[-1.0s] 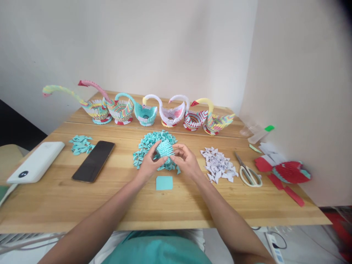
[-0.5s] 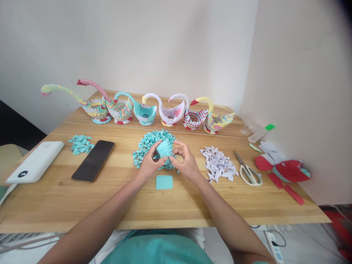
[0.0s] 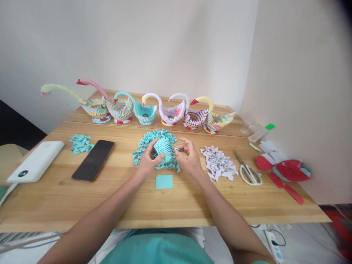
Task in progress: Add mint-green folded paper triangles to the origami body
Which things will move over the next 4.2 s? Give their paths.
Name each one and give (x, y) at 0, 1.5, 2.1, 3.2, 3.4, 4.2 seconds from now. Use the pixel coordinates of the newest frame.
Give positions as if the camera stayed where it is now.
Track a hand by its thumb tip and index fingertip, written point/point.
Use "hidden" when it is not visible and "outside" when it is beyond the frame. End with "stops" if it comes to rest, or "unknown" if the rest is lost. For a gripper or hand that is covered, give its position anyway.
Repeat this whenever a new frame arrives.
right hand: (175, 151)/(178, 140) (175, 155)/(171, 154) (177, 157)/(170, 156) (175, 153)/(176, 143) (175, 155)/(174, 143) (172, 155)/(173, 141)

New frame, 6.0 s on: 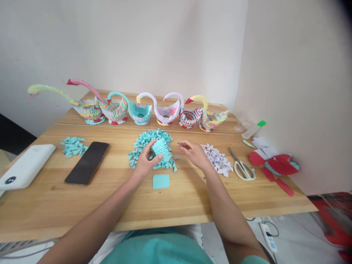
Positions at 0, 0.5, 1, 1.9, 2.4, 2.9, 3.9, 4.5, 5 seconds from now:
mint-green folded paper triangle: hidden (175, 157) (173, 151) (172, 154) (172, 153) (171, 152) (170, 151) (169, 151) hidden
right hand: (180, 148)/(177, 145) (177, 158)/(175, 157) (174, 149)/(174, 151) (173, 153)/(172, 154) (173, 152)/(172, 153) (172, 152)/(171, 154) (172, 152)/(171, 154) (169, 150)/(169, 152) (169, 152)/(170, 156)

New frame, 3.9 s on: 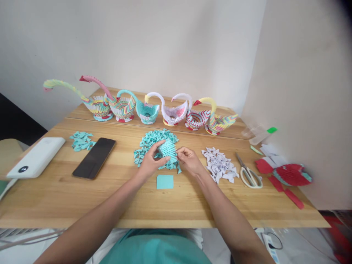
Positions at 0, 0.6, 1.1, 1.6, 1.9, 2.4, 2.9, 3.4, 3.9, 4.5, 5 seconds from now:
mint-green origami body: (169, 151) (167, 149) (168, 150) (167, 149) (165, 148) (167, 149) (159, 144) (160, 145) (166, 148) (169, 150) (169, 150)
mint-green folded paper triangle: hidden hidden hidden hidden hidden hidden hidden (174, 151) (183, 148) (178, 152) (178, 152)
left hand: (169, 157)/(165, 142) (168, 154)/(163, 141) (170, 156)/(164, 141) (167, 151)/(161, 139) (166, 150)/(159, 136) (167, 152)/(162, 138) (157, 143)/(155, 136) (159, 144)/(156, 137) (165, 149)/(161, 138) (169, 153)/(164, 140) (169, 154)/(164, 140)
right hand: (178, 153)/(177, 155) (176, 152)/(175, 153) (175, 154)/(176, 158) (183, 146)/(173, 148) (172, 155)/(170, 152) (172, 155)/(171, 155) (181, 150)/(178, 148) (175, 152)/(175, 153) (182, 147)/(183, 149) (178, 153)/(180, 152) (179, 154)/(179, 153)

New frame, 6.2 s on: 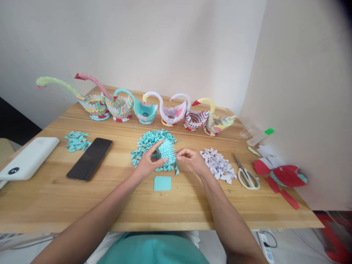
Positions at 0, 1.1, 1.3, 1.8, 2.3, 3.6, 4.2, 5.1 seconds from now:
mint-green origami body: (167, 151) (165, 150) (164, 150) (162, 148) (165, 150) (154, 142) (150, 141) (150, 142)
left hand: (168, 159)/(163, 141) (167, 156)/(161, 140) (167, 156)/(160, 140) (160, 148)/(156, 137) (166, 154)/(160, 140) (146, 140)/(155, 143) (139, 138)/(153, 140) (142, 139)/(155, 141)
right hand: (175, 158)/(177, 157) (172, 155)/(173, 158) (170, 155)/(172, 158) (170, 157)/(168, 150) (166, 160)/(167, 158) (179, 150)/(175, 149) (179, 152)/(178, 156) (177, 152)/(180, 158)

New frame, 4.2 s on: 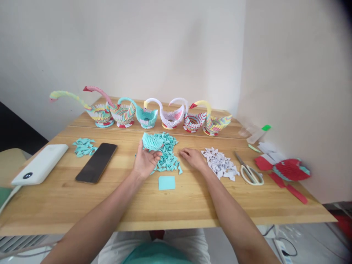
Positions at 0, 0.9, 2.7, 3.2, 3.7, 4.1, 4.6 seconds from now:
mint-green origami body: (152, 142) (153, 143) (183, 160) (181, 163) (181, 170) (183, 177) (183, 178)
left hand: (142, 140)/(156, 142) (145, 140)/(157, 142) (170, 152)/(187, 161) (170, 153)/(184, 165) (173, 161)/(183, 166) (176, 168)/(187, 168) (175, 170)/(186, 170)

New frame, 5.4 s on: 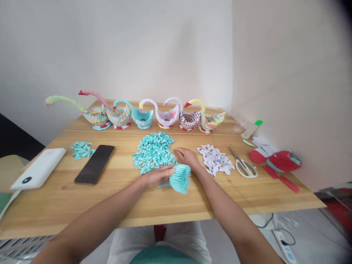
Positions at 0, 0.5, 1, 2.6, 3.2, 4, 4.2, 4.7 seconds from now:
left hand: (174, 171)/(184, 170) (174, 167)/(183, 165) (177, 171)/(184, 162) stops

